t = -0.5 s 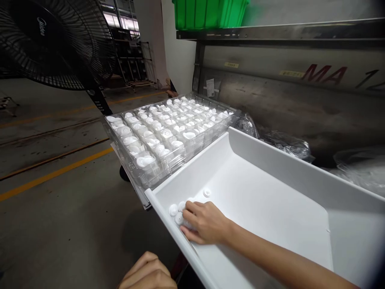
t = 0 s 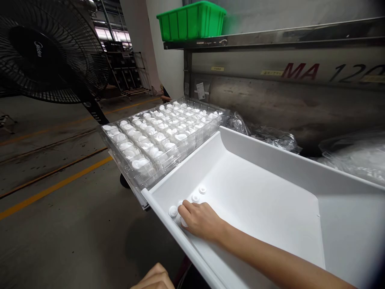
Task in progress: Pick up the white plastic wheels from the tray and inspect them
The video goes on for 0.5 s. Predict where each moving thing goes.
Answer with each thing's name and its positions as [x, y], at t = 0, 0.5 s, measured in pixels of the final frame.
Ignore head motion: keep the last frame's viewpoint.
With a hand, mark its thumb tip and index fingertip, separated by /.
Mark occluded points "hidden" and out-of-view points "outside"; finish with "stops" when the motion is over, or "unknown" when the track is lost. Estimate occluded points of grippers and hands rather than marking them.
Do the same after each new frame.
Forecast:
bunch of white plastic wheels: [185, 218] [225, 194]
right hand: [180, 221]/[182, 213] [210, 188]/[206, 194]

